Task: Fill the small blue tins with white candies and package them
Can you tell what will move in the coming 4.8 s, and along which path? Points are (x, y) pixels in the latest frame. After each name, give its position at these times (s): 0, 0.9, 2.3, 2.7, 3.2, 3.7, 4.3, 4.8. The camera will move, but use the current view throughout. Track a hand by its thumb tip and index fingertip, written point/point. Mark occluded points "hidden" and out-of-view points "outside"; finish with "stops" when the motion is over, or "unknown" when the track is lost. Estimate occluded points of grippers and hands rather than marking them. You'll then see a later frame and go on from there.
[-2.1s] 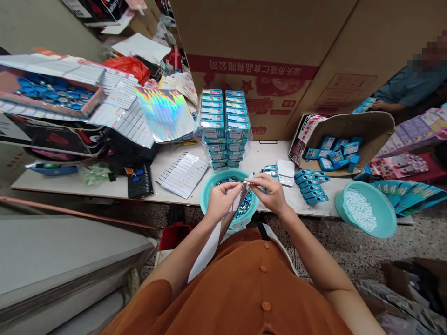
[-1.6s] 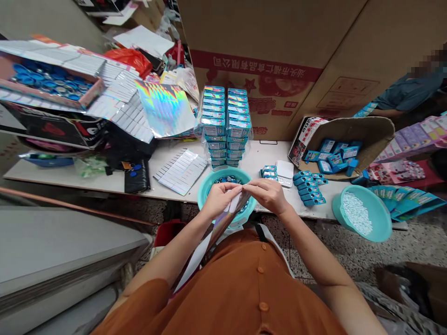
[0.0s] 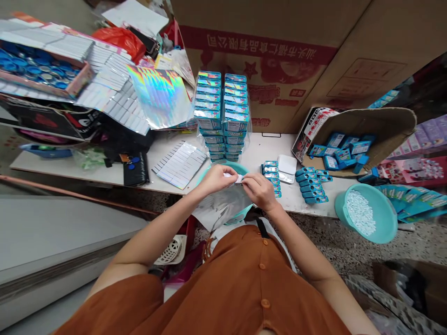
holographic sticker sheet: (222, 203) (205, 192) (213, 191) (213, 191) (213, 191) (213, 191) (213, 198) (209, 199)
holographic sticker strip: (240, 179) (274, 191) (268, 182) stops
left hand: (238, 177)/(238, 180) (245, 183)/(244, 176) (262, 181)/(263, 182) stops
right hand: (245, 185)/(240, 183) (279, 193)/(277, 194) (276, 181)/(273, 182) (276, 181)/(273, 182) (275, 181)/(276, 179) (277, 180)/(278, 179) (267, 193)/(266, 190) (264, 200)/(263, 197)

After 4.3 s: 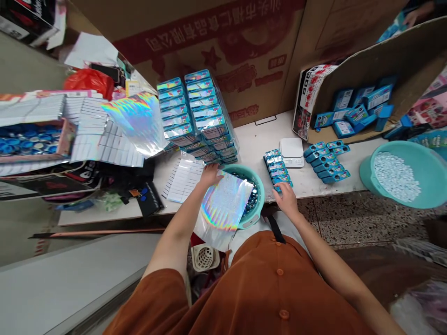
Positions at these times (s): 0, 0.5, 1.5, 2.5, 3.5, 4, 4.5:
holographic sticker sheet: (223, 207) (220, 208) (211, 248) (220, 244) (221, 235) (222, 211) (220, 193)
holographic sticker strip: hidden hidden hidden hidden (232, 205) (273, 199) (282, 185)
left hand: (222, 176)/(221, 166) (218, 182)/(219, 170) (223, 215)/(220, 209) (234, 222)/(233, 215) (230, 205)/(230, 203) (220, 171)/(216, 170) (262, 187)/(260, 182)
right hand: (274, 190)/(273, 187) (274, 198)/(272, 195) (233, 218)/(230, 207) (241, 223)/(231, 214) (237, 217)/(230, 214) (280, 199)/(279, 199) (287, 184)/(288, 185)

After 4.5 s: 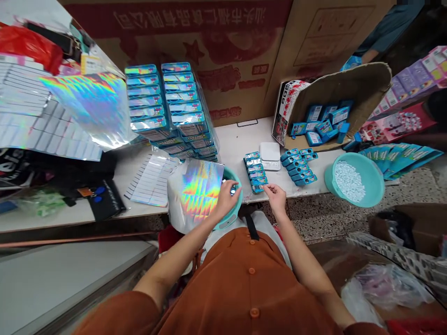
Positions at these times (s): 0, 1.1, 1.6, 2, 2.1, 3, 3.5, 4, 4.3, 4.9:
holographic sticker sheet: (196, 194) (196, 194) (196, 194) (196, 194) (196, 194) (195, 201) (190, 229) (205, 225) (216, 226) (201, 236)
left hand: (240, 188)/(239, 184) (251, 182)/(252, 183) (250, 182)/(251, 184) unknown
right hand: (264, 186)/(265, 187) (264, 179)/(263, 180) (264, 180)/(263, 181) (264, 180)/(267, 177) (264, 180)/(269, 177) (262, 191)/(263, 188) (206, 197)/(201, 183) (199, 204)/(200, 204) (202, 208)/(207, 207) (205, 217)/(201, 205)

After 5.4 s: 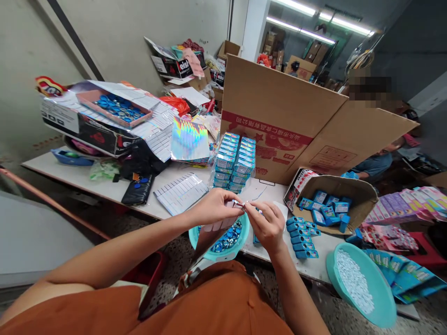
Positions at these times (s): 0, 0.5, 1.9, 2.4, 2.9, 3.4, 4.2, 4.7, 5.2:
holographic sticker sheet: (213, 234) (220, 233) (225, 204) stops
holographic sticker strip: hidden (240, 201) (267, 239) stops
left hand: (242, 211)/(243, 208) (244, 209)/(244, 207) (260, 234)/(258, 234) (260, 236)/(259, 238) (258, 235)/(258, 237) (258, 236)/(258, 237) (257, 237)/(254, 237) unknown
right hand: (251, 214)/(245, 204) (250, 211)/(244, 202) (277, 241)/(275, 243) (271, 238)/(269, 241) (270, 237)/(268, 240) (270, 238)/(269, 240) (269, 238)/(274, 240) (271, 240)/(273, 247) unknown

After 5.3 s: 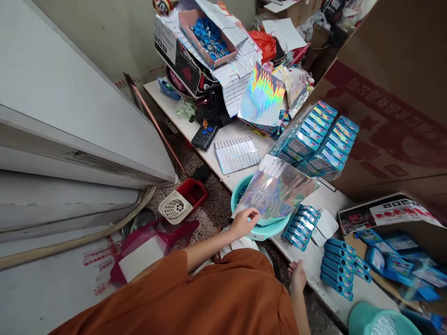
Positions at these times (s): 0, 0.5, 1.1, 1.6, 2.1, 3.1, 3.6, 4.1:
left hand: (259, 218)/(261, 219) (273, 249)/(274, 247) (269, 276)/(265, 274) (242, 260)/(241, 263) (236, 248)/(236, 248) unknown
right hand: (299, 260)/(292, 263) (299, 265)/(290, 268) (303, 259)/(299, 265) (297, 257)/(297, 263) (297, 259)/(299, 269) (295, 276)/(293, 276) (302, 272)/(299, 274) (308, 244)/(302, 239)

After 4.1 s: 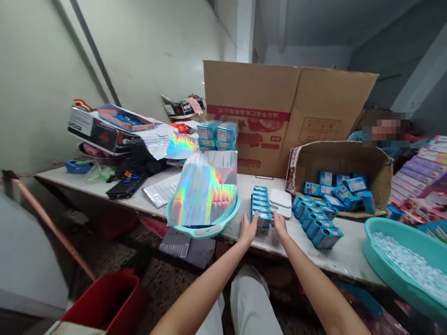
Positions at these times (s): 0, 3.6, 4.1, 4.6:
display tray of six blue tins: (261, 208) (271, 293) stops
clear plastic bag: hidden outside outside (196, 293)
left hand: (256, 213)/(248, 214) outside outside outside

